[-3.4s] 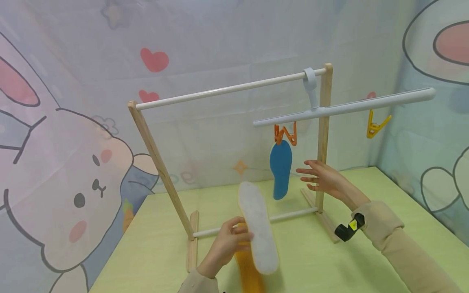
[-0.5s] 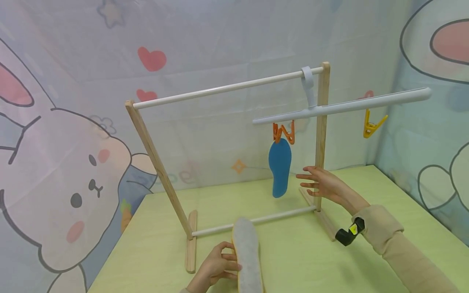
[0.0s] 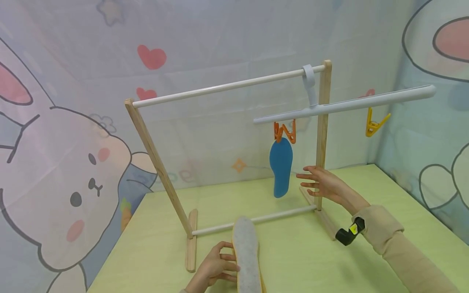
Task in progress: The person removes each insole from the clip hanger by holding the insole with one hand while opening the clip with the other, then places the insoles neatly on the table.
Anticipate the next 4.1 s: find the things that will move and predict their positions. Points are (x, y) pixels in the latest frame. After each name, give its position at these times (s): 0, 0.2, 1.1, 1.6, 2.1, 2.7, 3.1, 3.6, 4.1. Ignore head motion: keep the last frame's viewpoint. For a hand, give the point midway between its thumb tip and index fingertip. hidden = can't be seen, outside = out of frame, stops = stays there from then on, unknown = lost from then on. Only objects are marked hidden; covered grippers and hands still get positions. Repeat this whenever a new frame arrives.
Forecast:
left hand: (236, 250) (234, 249) (231, 245) (229, 236) (230, 225) (231, 210) (234, 202) (240, 195) unknown
right hand: (299, 168) (300, 168) (300, 169) (300, 169) (300, 168) (298, 165) (297, 160) (293, 153) unknown

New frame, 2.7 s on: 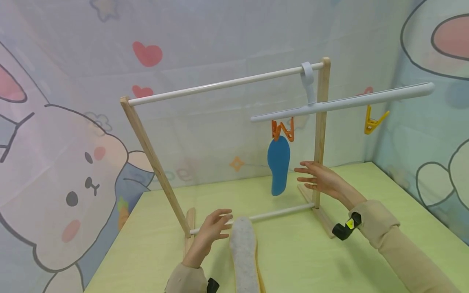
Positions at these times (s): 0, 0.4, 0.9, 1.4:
left hand: (229, 209) (232, 200) (238, 194) unknown
right hand: (297, 163) (295, 159) (292, 152) unknown

